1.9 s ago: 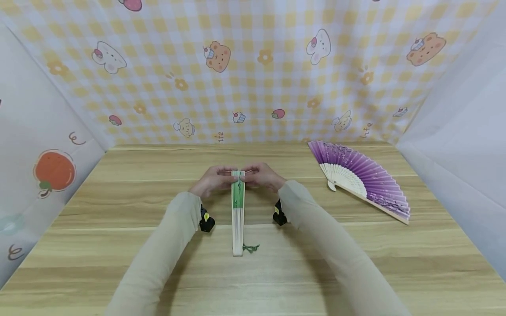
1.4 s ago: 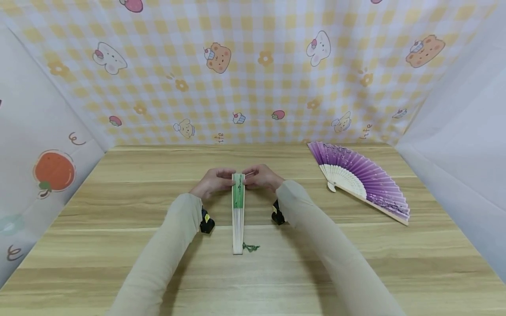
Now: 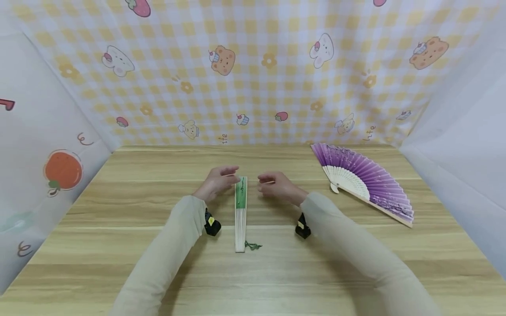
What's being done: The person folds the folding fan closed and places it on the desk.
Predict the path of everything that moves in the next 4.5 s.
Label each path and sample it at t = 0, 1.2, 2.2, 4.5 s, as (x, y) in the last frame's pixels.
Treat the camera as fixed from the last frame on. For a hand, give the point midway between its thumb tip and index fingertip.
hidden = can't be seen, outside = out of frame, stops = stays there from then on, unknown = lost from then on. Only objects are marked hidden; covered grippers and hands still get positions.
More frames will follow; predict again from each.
left hand: (235, 174) (307, 171) (334, 186) (332, 194)
right hand: (255, 184) (338, 190) (399, 205) (406, 220)

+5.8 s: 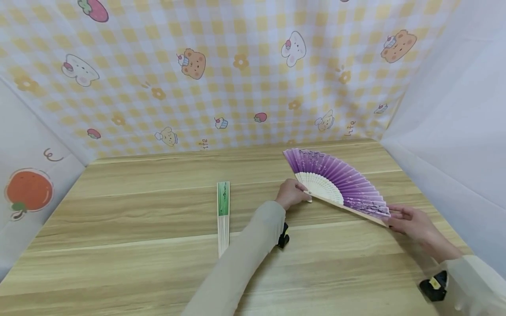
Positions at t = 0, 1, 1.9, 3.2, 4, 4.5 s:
purple floral folding fan: (335, 182) (321, 183) (310, 185) (305, 186) (303, 188) (302, 190)
left hand: (307, 197) (293, 199) (284, 206) (282, 212) (283, 215) (284, 219)
right hand: (385, 215) (370, 215) (360, 213) (357, 209) stops

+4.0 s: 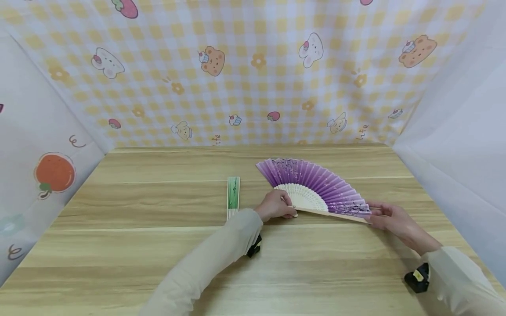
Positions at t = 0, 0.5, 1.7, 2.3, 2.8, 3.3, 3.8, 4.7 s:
left hand: (291, 212) (292, 217) (267, 174) (262, 165) (261, 169) stops

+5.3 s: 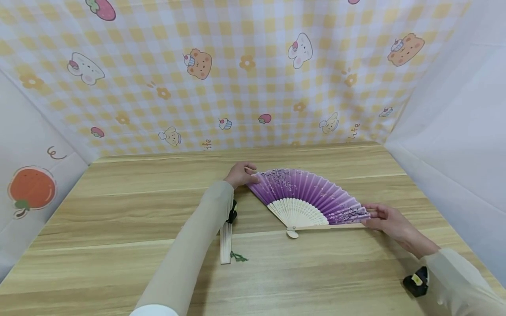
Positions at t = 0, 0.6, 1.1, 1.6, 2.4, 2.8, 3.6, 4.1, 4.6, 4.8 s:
purple floral folding fan: (305, 199) (305, 197) (304, 196) (303, 196) (304, 196) (305, 194) (306, 192) (304, 189) (302, 185) (298, 183)
left hand: (255, 176) (254, 176) (253, 176) (251, 177) (249, 180) (249, 181) (247, 182) (241, 181) (238, 179) (235, 178)
right hand: (362, 214) (362, 212) (363, 212) (366, 211) (369, 210) (372, 206) (374, 203) (374, 199) (370, 196) (366, 194)

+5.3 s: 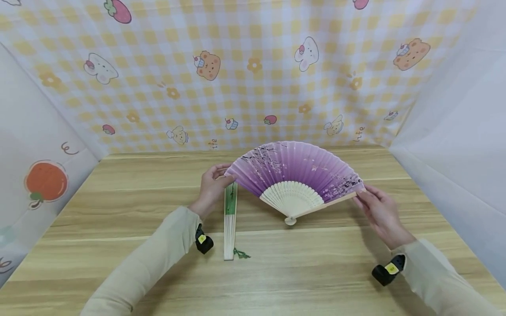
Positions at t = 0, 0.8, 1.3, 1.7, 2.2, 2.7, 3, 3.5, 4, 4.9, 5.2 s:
purple floral folding fan: (293, 178) (276, 169) (274, 167) (274, 170) (274, 175) (276, 178) (274, 181) (275, 187) (277, 192) (278, 203) (278, 207)
left hand: (230, 171) (212, 163) (209, 163) (211, 164) (214, 164) (219, 164) (221, 164) (226, 164) (230, 166) (241, 170) (243, 171)
right hand: (359, 190) (341, 176) (339, 171) (338, 170) (333, 169) (333, 168) (329, 168) (325, 168) (323, 169) (317, 173) (314, 175)

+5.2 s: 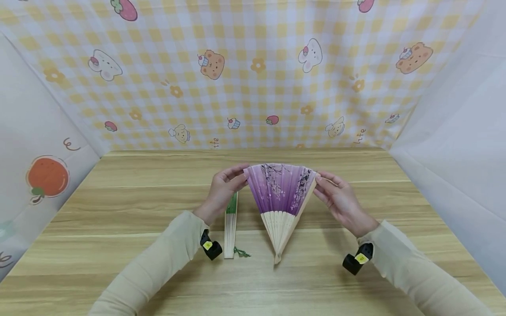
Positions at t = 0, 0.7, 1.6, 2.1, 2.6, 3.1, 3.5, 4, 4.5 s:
purple floral folding fan: (279, 206) (281, 213) (282, 220) (281, 221) (280, 223) (280, 224) stops
left hand: (244, 171) (253, 174) (263, 179) (265, 178) (269, 181) (271, 181) (272, 182) stops
right hand: (316, 176) (311, 179) (306, 183) (304, 185) (303, 186) (300, 187) (298, 188) (296, 189) (294, 189)

